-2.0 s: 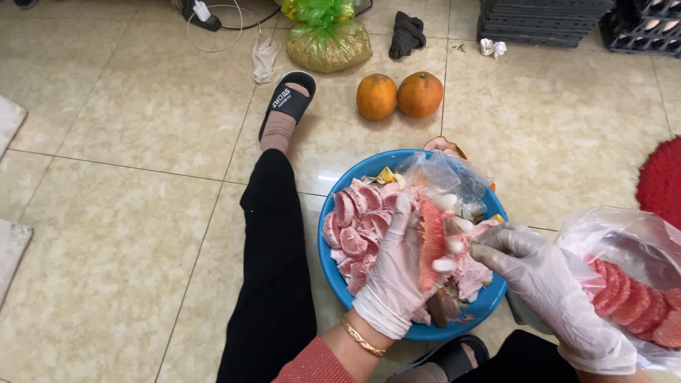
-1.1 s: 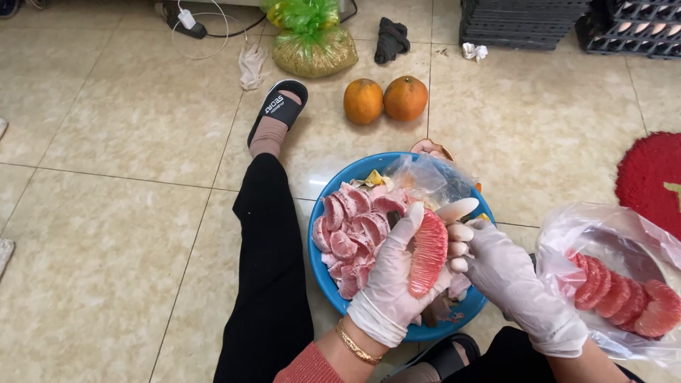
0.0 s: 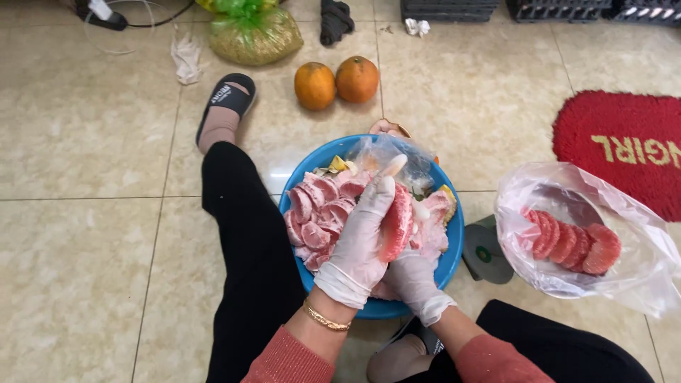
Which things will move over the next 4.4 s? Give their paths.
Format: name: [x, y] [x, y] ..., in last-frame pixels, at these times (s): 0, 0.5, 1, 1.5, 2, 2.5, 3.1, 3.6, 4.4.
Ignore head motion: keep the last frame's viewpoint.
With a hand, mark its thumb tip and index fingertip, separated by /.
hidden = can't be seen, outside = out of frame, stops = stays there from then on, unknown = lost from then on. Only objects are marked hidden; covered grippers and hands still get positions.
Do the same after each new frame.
peeled red pomelo segment: [396, 223] [372, 214] [380, 217] [365, 201] [369, 195] [367, 197] [357, 199] [371, 197] [405, 243]
knife with dark blade and wooden handle: [408, 252] [411, 237] [435, 250] [396, 276] [393, 276] [397, 271] [395, 262] [397, 263] [434, 257]
left hand: [385, 184]/[394, 165] [354, 174]/[377, 157] [363, 175]/[382, 161] [339, 166]/[356, 143] [336, 160]/[346, 132] [340, 168]/[330, 127] [319, 174]/[322, 132] [345, 173]/[354, 137] [403, 182]/[413, 157]
right hand: [393, 258]/[391, 250] [420, 224]/[398, 235] [428, 267]/[424, 210] [394, 299]/[401, 237] [383, 300]/[392, 237] [372, 295]/[393, 225] [371, 288]/[385, 207] [378, 291]/[393, 218] [432, 281]/[419, 231]

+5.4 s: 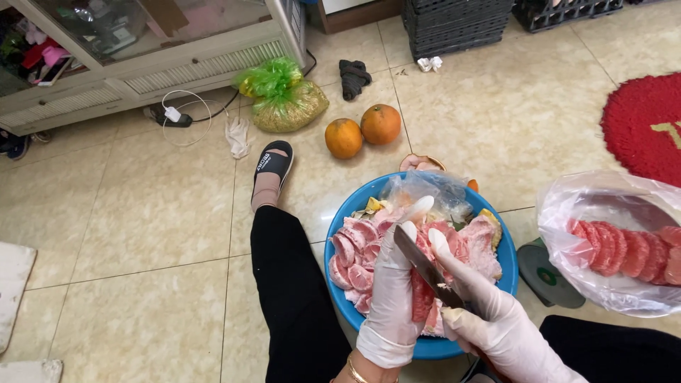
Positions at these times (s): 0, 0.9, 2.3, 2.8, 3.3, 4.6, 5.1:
peeled red pomelo segment: [421, 285] [411, 272] [424, 269] [425, 288] [414, 271] [432, 286] [427, 294]
knife with dark blade and wooden handle: [449, 296] [534, 257] [440, 302] [446, 303] [458, 315] [459, 309] [459, 307]
left hand: [412, 230]/[430, 206] [394, 230]/[411, 205] [393, 228]/[403, 202] [413, 229]/[422, 205] [405, 228]/[422, 208] [428, 238]/[443, 219] [432, 241]/[449, 222]
right hand: [442, 321]/[434, 255] [535, 253]/[513, 212] [424, 330]/[434, 249] [433, 332]/[430, 262] [458, 345]/[448, 262] [443, 337]/[446, 251] [451, 339]/[440, 268]

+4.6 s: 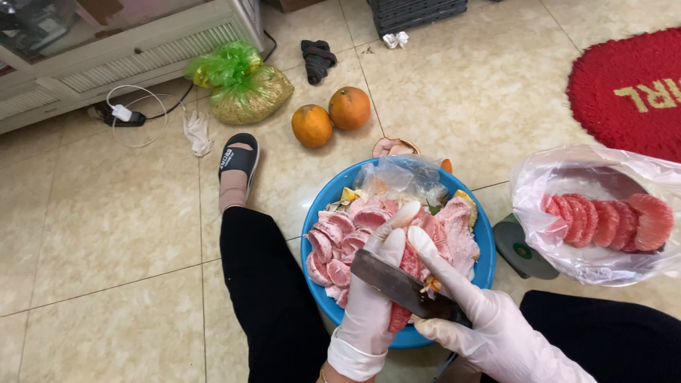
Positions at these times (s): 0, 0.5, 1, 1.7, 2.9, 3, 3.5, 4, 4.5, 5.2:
peeled red pomelo segment: [405, 285] [401, 295] [396, 288] [397, 296] [390, 297] [403, 295] [401, 300] [413, 302] [416, 308] [368, 274]
knife with dark blade and wooden handle: [434, 304] [434, 303] [466, 305] [440, 311] [435, 310] [436, 303] [453, 303] [478, 296] [502, 291] [441, 259]
left hand: [398, 236]/[413, 213] [402, 239]/[419, 216] [392, 240]/[415, 219] [393, 240]/[414, 216] [400, 240]/[417, 217] [398, 240]/[418, 217] [420, 243]/[450, 234] [425, 260]/[440, 266] [428, 269]/[444, 268] [364, 235]/[393, 219]
right hand: [420, 336]/[419, 245] [428, 336]/[413, 263] [463, 323]/[429, 257] [435, 343]/[418, 264] [424, 342]/[422, 250] [421, 334]/[422, 248] [465, 330]/[432, 284] [502, 320]/[471, 278] [521, 301]/[463, 275] [432, 266]/[424, 238]

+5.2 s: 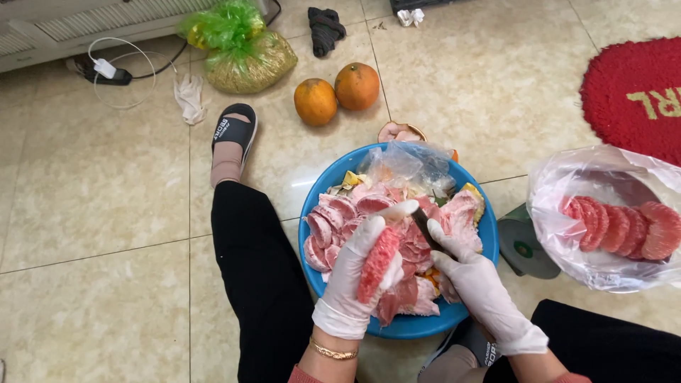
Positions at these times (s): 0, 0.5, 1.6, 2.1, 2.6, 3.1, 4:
peeled red pomelo segment: [378, 264] [363, 267] [368, 275] [394, 276] [604, 235] [647, 219] [638, 224]
knife with dark blade and wooden handle: [443, 251] [435, 266] [429, 256] stops
left hand: [377, 224]/[407, 208] [354, 228]/[379, 207] [352, 236]/[368, 219] [373, 242]/[383, 206] [349, 222]/[387, 201] [358, 221]/[394, 206] [318, 214]/[340, 201]
right hand: [435, 258]/[428, 230] [420, 257]/[436, 228] [407, 267]/[402, 231] [406, 275]/[397, 239] [642, 258]/[618, 197] [676, 226]/[655, 198] [649, 217]/[664, 207]

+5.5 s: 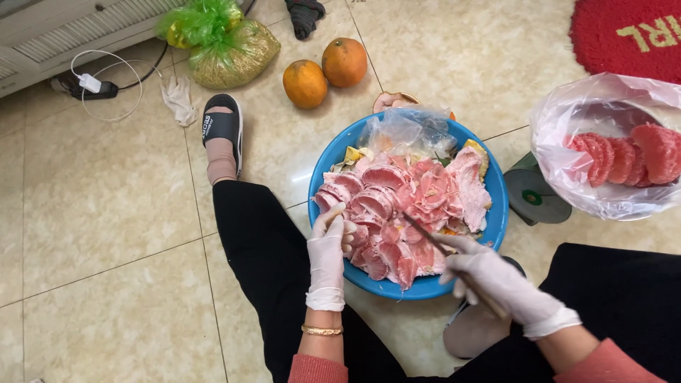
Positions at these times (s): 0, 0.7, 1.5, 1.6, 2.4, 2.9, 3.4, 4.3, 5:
knife with dark blade and wooden handle: [452, 262] [447, 248] [458, 216] [456, 215] [466, 211] [445, 210] [489, 195] [443, 219] [437, 215]
pomelo segment with pale pink membrane: hidden hidden hidden hidden [323, 201] [385, 198] [395, 192] [388, 146] [403, 159]
left hand: [339, 219]/[341, 206] [353, 181]/[352, 167] [377, 171]/[375, 153] [376, 174]/[378, 161] [318, 189]/[328, 182] [366, 181]/[366, 155] [389, 169]/[408, 170] [370, 124]/[382, 119] [374, 137]/[394, 125]
right hand: [452, 260]/[437, 238] [445, 246]/[430, 227] [462, 216]/[449, 194] [457, 219]/[443, 191] [474, 215]/[456, 198] [458, 232]/[449, 202] [508, 218]/[482, 174] [443, 246]/[441, 177] [424, 239]/[434, 167]

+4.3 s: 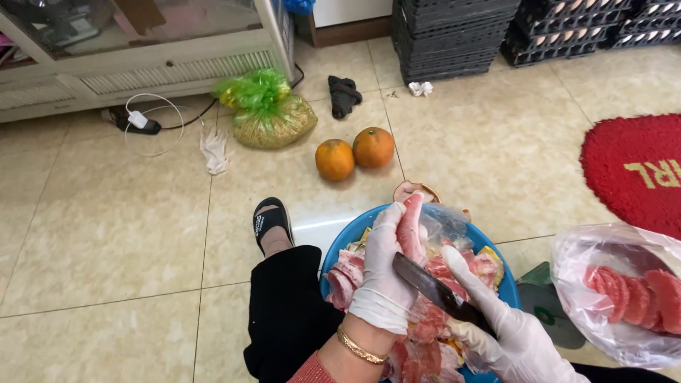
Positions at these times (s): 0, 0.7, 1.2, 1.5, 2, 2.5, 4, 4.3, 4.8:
knife with dark blade and wooden handle: [455, 304] [451, 301] [457, 295] [453, 285] [515, 299] [476, 302] [487, 298] [479, 290] [490, 292]
pomelo segment with pale pink membrane: [411, 229] [423, 242] [423, 240] [442, 251] [429, 255] [430, 251] [438, 259] [443, 264] [441, 265]
left hand: [397, 206]/[408, 204] [398, 218]/[417, 210] [405, 220]/[429, 212] [434, 229]/[450, 224] [423, 227]/[448, 219] [416, 229]/[436, 217] [421, 232]/[453, 221] [432, 231]/[457, 218] [437, 231]/[461, 221]
right hand: [454, 333]/[455, 263] [438, 324]/[451, 254] [450, 320]/[462, 249] [450, 308]/[442, 262] [502, 314]/[479, 268] [465, 327]/[465, 252] [474, 325]/[472, 250] [468, 318]/[473, 242] [474, 322]/[483, 244]

